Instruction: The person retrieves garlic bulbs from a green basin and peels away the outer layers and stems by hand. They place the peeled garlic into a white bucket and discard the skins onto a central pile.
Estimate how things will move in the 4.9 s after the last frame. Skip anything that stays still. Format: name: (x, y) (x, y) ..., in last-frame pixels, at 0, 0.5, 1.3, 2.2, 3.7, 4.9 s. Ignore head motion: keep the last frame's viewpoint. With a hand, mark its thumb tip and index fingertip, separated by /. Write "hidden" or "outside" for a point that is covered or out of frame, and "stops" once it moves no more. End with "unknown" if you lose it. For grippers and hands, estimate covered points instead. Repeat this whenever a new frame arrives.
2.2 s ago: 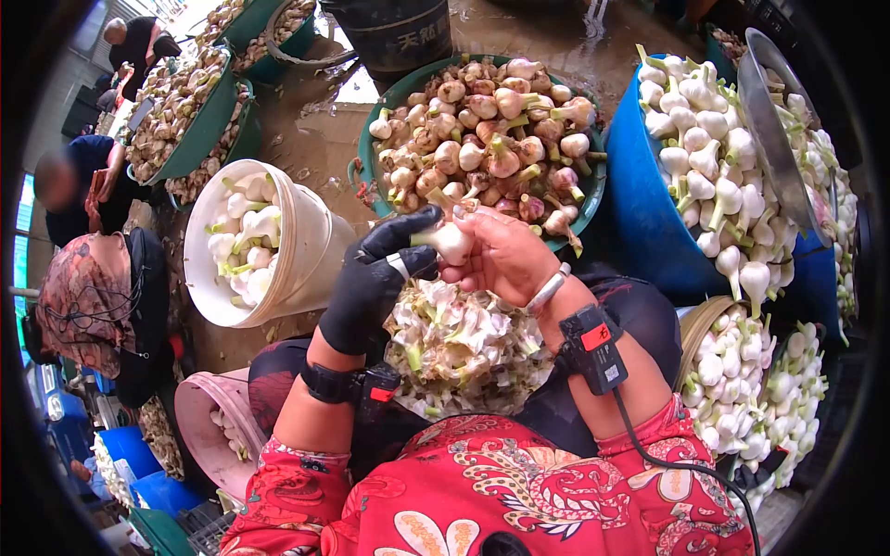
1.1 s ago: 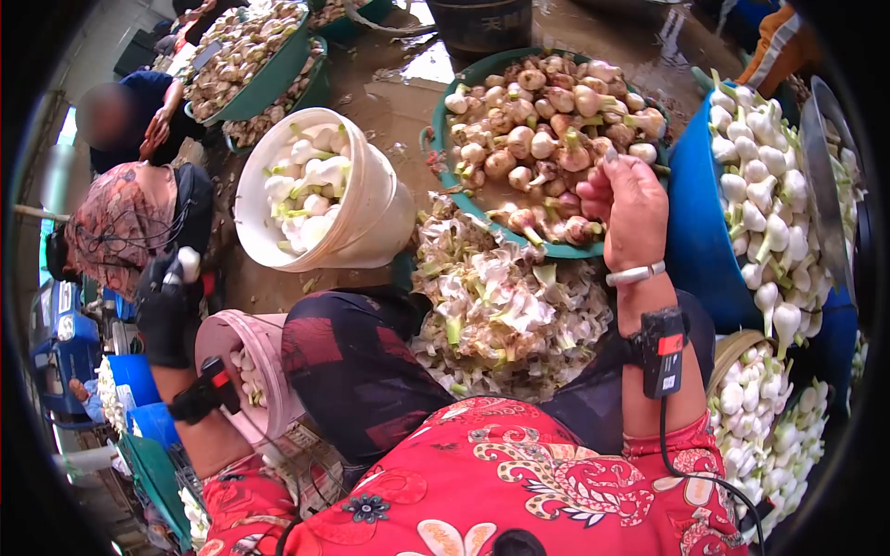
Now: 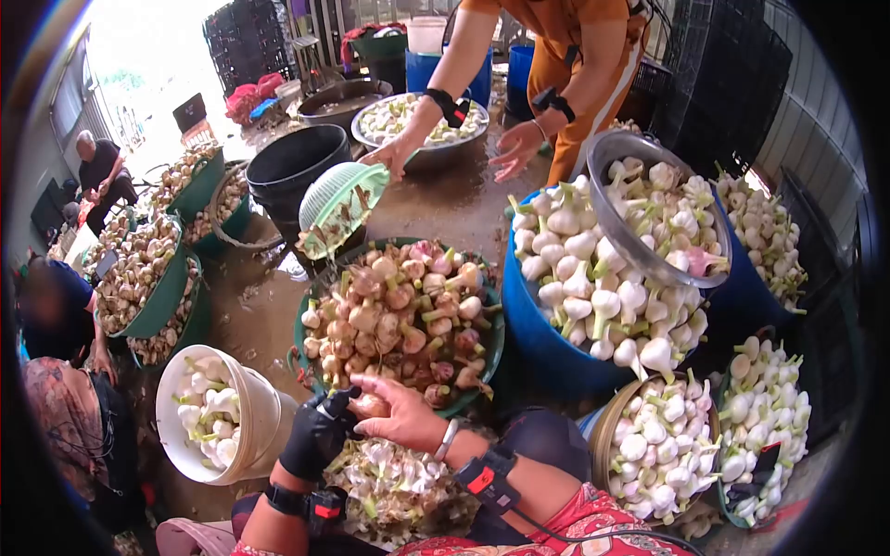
pinkish garlic bulb with green stem: (370, 406) (363, 405) (372, 443) (330, 414) hidden hidden
left hand: (354, 418)/(357, 398) (334, 405)/(344, 398) (347, 431)/(354, 416) (320, 408)/(324, 398) (351, 405)/(354, 387) (336, 409)/(343, 400)
right hand: (360, 421)/(357, 382) (355, 406)/(349, 383) (362, 417)/(350, 435) (356, 427)/(356, 420) (376, 418)/(369, 370) (357, 412)/(358, 380)

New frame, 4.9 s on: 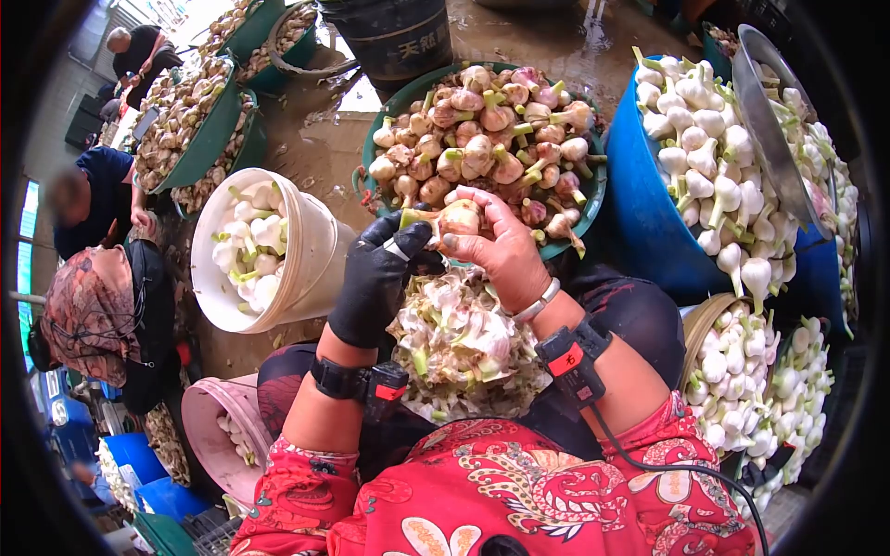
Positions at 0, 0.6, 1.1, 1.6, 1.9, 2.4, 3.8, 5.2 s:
garlic bulb with green stem: (459, 221) (447, 274) (408, 242) (324, 203) hidden hidden hidden hidden
garlic bulb with thick stem: hidden hidden hidden hidden (436, 219) (445, 211) (472, 228) (476, 270)
left hand: (423, 229)/(431, 218) (416, 261)/(423, 224) (376, 228)/(395, 223) (295, 213)/(294, 197) (371, 226)/(375, 206) (431, 192)/(431, 202) (412, 241)/(424, 214) (425, 260)/(425, 246)
right hand: (451, 236)/(456, 194) (461, 249)/(433, 269) (479, 191)/(458, 178) (469, 291)/(459, 277) (536, 165)/(525, 168) (499, 196)/(500, 171) (482, 217)/(464, 208) (476, 270)/(448, 272)

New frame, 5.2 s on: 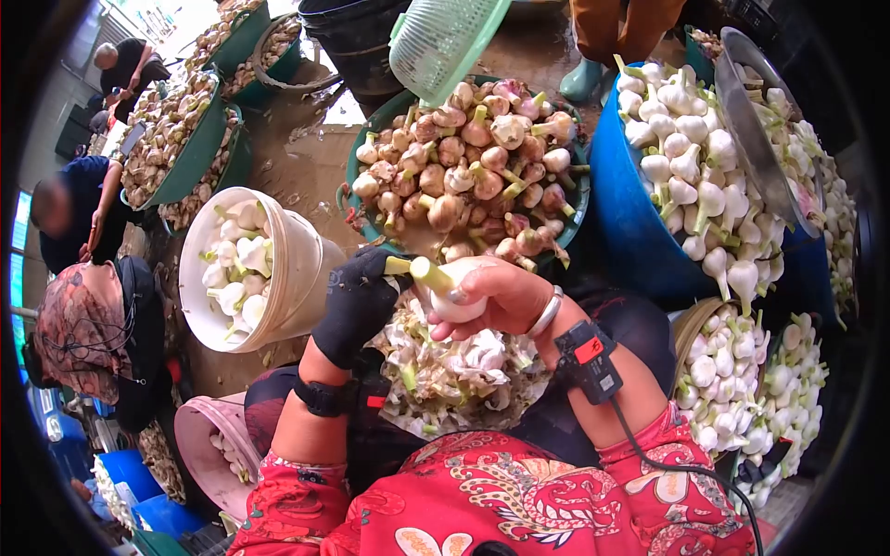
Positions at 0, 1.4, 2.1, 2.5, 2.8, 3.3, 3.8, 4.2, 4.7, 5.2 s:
small garlic bulb with thin stem: hidden hidden hidden hidden hidden hidden (482, 226) (437, 239) (444, 245) (445, 240)
garlic peel with green stem sheath: hidden (450, 290) (448, 358) (448, 358) hidden hidden hidden hidden hidden hidden
left hand: (408, 279)/(408, 266) (213, 245)/(213, 231) (356, 354)/(348, 344) (379, 343)/(389, 334) (480, 390)/(478, 361) (455, 254)/(450, 237) (445, 221)/(456, 210) (419, 247)/(424, 222) (416, 239)/(426, 224) (411, 238)/(419, 222)
right hand: (457, 290)/(430, 292) (485, 291)/(462, 276) (480, 234)/(473, 225) (489, 231)/(481, 220) (494, 229)/(489, 221) (555, 181)/(548, 179) (480, 245)/(476, 189) (425, 266)/(435, 217) (442, 261)/(450, 225) (438, 262)/(450, 217)

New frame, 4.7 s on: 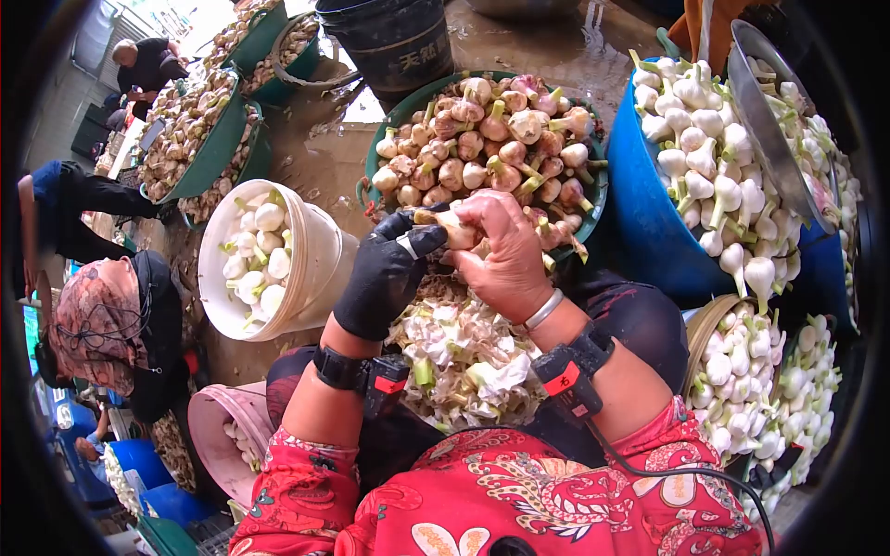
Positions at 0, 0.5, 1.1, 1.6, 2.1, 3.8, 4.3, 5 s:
small garlic bulb with thin stem: (460, 232) (461, 227) (457, 228) (453, 229) (465, 232) (172, 341) hidden hidden
left hand: (432, 226)/(442, 212) (427, 225)/(436, 210) (425, 230)/(436, 214) (429, 244)/(434, 224) (425, 252)/(427, 241) (167, 354)/(163, 344) (407, 234)/(408, 209) (439, 221)/(432, 215)
right hand: (458, 249)/(465, 213) (454, 250)/(466, 205) (452, 239)/(455, 204) (452, 225)/(447, 207) (459, 221)/(454, 236) (460, 337)/(460, 337) (511, 197)/(504, 191) (517, 200)/(512, 189)

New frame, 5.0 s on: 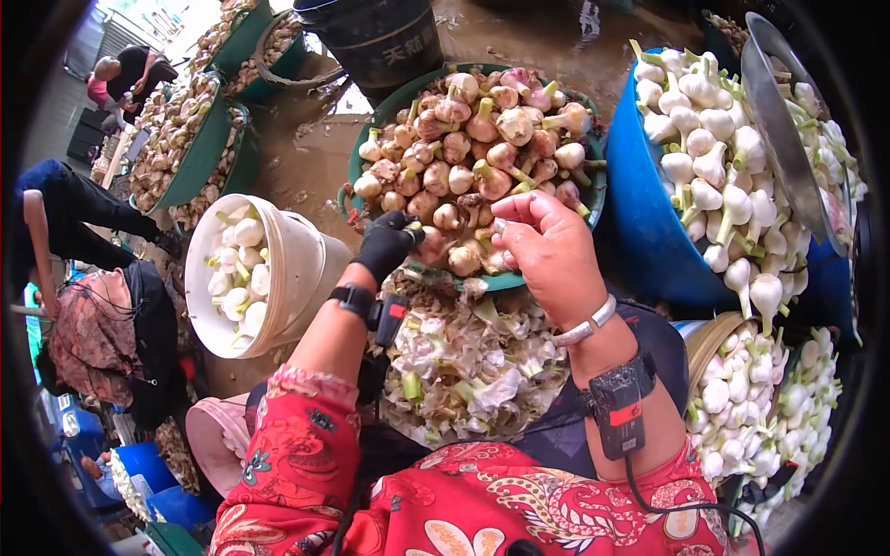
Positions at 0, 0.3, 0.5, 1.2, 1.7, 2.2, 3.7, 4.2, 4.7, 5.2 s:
large pink-streaked garlic bulb: (430, 245) (434, 259) (426, 266) (435, 268) (433, 279) (435, 264) (471, 231) (409, 287) (420, 315) (419, 330)
left hand: (422, 234)/(415, 227) (391, 258)/(400, 244) (384, 265)/(394, 249) (384, 273)/(396, 254) (392, 286)/(398, 271) (387, 289)/(389, 271) (394, 301)/(398, 282) (381, 295)/(386, 256) (398, 314)/(409, 285) (398, 313)/(412, 291)
right hand: (496, 228)/(491, 214) (411, 302)/(426, 217) (409, 308)/(420, 226) (429, 276)/(429, 234) (449, 251)/(420, 250) (426, 282)/(415, 242) (482, 237)/(475, 188) (429, 288)/(419, 246) (444, 313)/(443, 297) (442, 325)/(443, 319)

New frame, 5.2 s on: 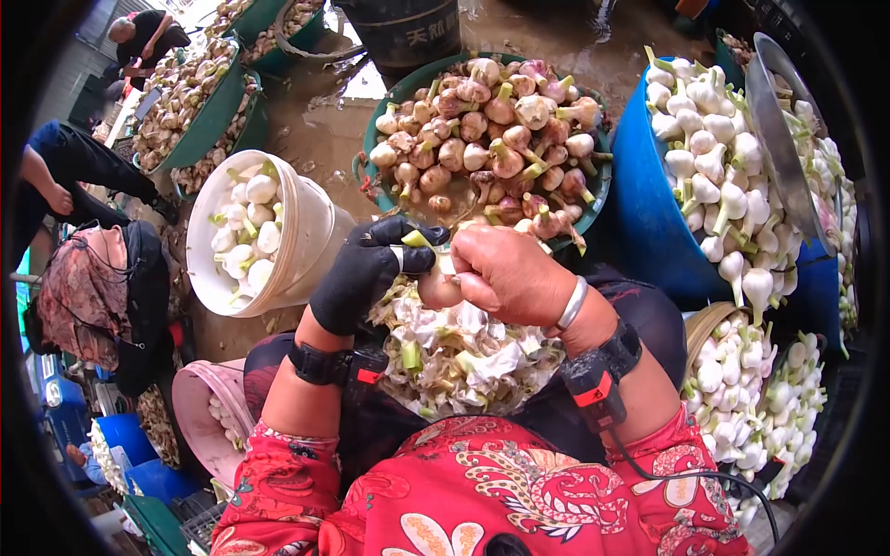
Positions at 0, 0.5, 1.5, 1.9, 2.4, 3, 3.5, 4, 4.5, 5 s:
large pink-streaked garlic bulb: (441, 279) (451, 270) (435, 269) (441, 295) (443, 301) (422, 255) (446, 217) (426, 196) (457, 212) (430, 201)
left hand: (424, 258)/(438, 239) (423, 257)/(437, 232) (382, 237)/(404, 215) (401, 259)/(425, 235) (417, 262)/(431, 251) (379, 220)/(401, 201) (424, 240)/(425, 213) (399, 222)/(407, 208) (413, 222)/(415, 204) (391, 221)/(404, 205)
right hand: (467, 273)/(469, 267) (472, 276)/(473, 252) (471, 303)/(478, 243) (473, 290)/(478, 253) (475, 309)/(485, 296) (460, 246)/(455, 229) (462, 199)/(469, 207) (542, 170)/(534, 133) (478, 185)/(480, 210) (461, 216)/(472, 167)

